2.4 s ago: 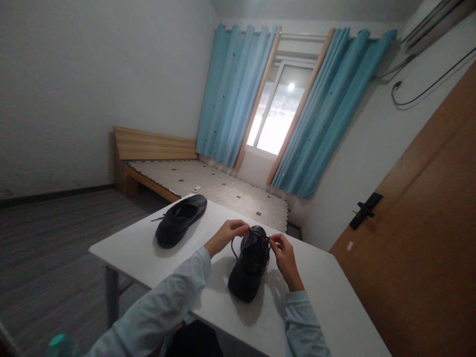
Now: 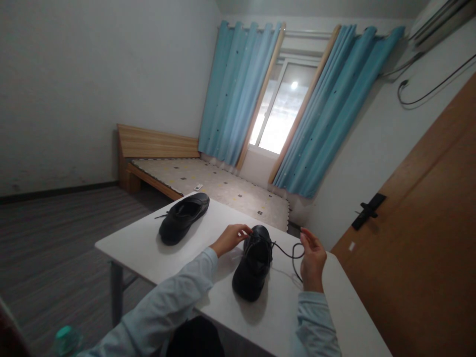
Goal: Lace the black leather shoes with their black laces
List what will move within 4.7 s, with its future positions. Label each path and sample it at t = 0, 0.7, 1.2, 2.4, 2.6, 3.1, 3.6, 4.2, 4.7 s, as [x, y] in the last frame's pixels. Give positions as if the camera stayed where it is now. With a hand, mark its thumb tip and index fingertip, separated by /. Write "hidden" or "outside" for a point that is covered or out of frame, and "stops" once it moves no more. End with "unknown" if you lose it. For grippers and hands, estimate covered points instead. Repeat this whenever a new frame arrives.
black shoelace: [292, 255] [259, 241] [257, 238] [249, 221] [244, 218] [231, 221] [231, 223] [246, 234] [240, 239]
left hand: [249, 237]/[253, 234] [249, 235]/[252, 233] [249, 233]/[252, 232] [241, 215]/[239, 218] [234, 209]/[232, 212] [219, 203]/[217, 204] [218, 203]/[218, 201] [251, 236]/[254, 229] [251, 234]/[250, 235]
right hand: [302, 236]/[305, 230] [264, 249]/[266, 233] stops

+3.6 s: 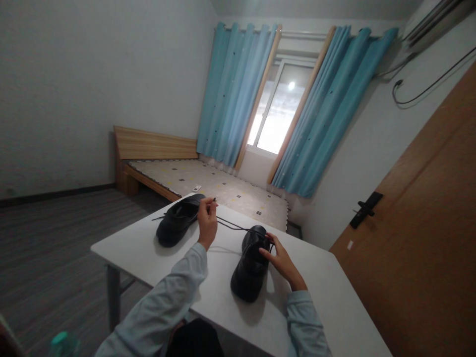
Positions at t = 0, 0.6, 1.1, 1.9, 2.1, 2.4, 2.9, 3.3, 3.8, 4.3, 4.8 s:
black shoelace: [228, 223] [243, 234] [236, 239] [232, 227] [230, 229] [226, 228] [221, 236] [224, 248] [213, 237] [202, 237] [198, 227]
left hand: [215, 203]/[214, 201] [249, 236]/[252, 229] [249, 234]/[248, 235] [234, 211]/[234, 216] [233, 209]/[231, 215] [228, 208]/[228, 214] [217, 205]/[220, 210] [241, 220]/[241, 222] [239, 249]/[240, 242] [227, 234]/[230, 238] [213, 225]/[216, 225]

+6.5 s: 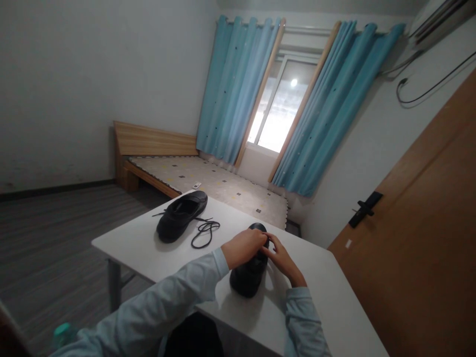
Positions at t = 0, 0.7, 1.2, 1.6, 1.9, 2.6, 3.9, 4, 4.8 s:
black leather shoe: [250, 266] [255, 268] [255, 270] [256, 269] [256, 269] [255, 269] [254, 274] [254, 277] [255, 273]

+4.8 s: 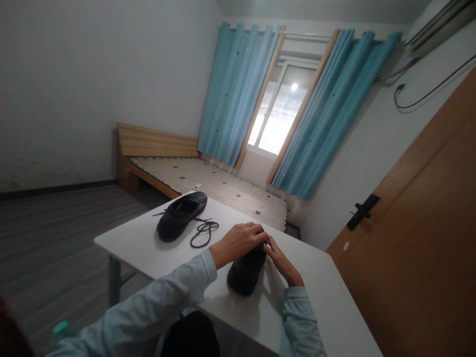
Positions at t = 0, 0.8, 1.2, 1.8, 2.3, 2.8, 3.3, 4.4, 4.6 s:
dark gray insole: [258, 245] [257, 236] [258, 233] [253, 235] [263, 237] [263, 232] [242, 253] [250, 235] [245, 230]
left hand: [260, 241]/[264, 238] [267, 216]/[271, 214] [261, 244]/[266, 224] [249, 248]/[257, 235] [253, 247]/[257, 237] [257, 240]/[254, 235] [249, 229]/[255, 225] [251, 224]/[249, 228] [245, 222]/[246, 223]
right hand: [262, 244]/[259, 233] [261, 246]/[262, 231] [263, 246]/[266, 248] [261, 245]/[264, 248] [265, 248]/[270, 250] [280, 258]/[270, 241] [274, 229]/[267, 230] [271, 231]/[272, 231] [264, 236]/[265, 235]

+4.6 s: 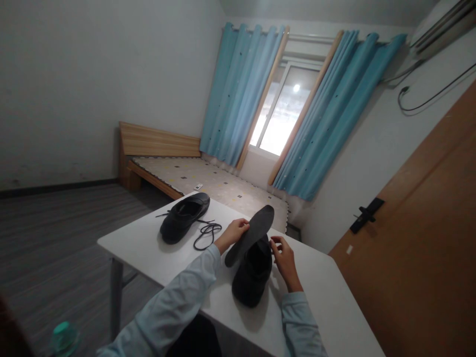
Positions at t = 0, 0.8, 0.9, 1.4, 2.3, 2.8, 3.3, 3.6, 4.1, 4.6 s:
black leather shoe: [253, 273] [253, 273] [253, 273] [253, 273] [258, 260] [260, 261] [262, 261] [259, 258] [238, 236] [216, 224]
dark gray insole: [251, 235] [217, 223] [216, 222] [213, 221] [217, 236] [217, 236] [217, 236] [217, 236] [217, 236] hidden
left hand: [250, 226]/[251, 227] [210, 220]/[215, 210] [210, 219]/[215, 213] [214, 225]/[214, 228] [263, 290]/[272, 271] [261, 292]/[269, 274] [263, 290]/[269, 276] [260, 289]/[269, 271] [227, 255]/[243, 241] [207, 242]/[222, 230]
right hand: [270, 241]/[271, 240] [272, 243]/[267, 243] [272, 243]/[267, 243] [272, 242]/[267, 243] [272, 242]/[267, 242] [274, 242]/[270, 244] [278, 246]/[273, 244] [279, 249]/[272, 245] [276, 251]/[270, 246] [275, 251]/[268, 246]

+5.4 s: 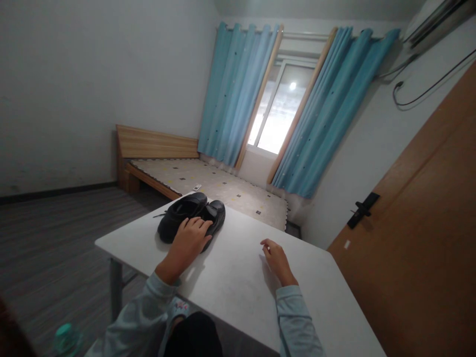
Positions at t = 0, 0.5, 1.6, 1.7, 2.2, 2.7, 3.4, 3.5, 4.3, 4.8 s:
black leather shoe: [207, 220] [204, 225] [204, 225] [204, 225] [204, 225] [209, 221] [224, 223] [231, 226] [258, 246] [256, 263]
left hand: [209, 234]/[212, 224] [233, 239]/[235, 237] [251, 255]/[252, 254] [250, 253]/[250, 251] [221, 233]/[224, 226] [198, 236]/[210, 225] [229, 235]/[237, 229] [235, 238]/[241, 234] [272, 267]/[270, 268] [271, 256]/[274, 247]
right hand: [266, 247]/[259, 245] [265, 247]/[259, 245] [263, 247]/[259, 247] [264, 248]/[258, 246] [264, 248]/[259, 246] [264, 248]/[260, 246] [264, 248]/[260, 246] [264, 247]/[260, 245] [278, 242]/[273, 240] [277, 242]/[273, 242]

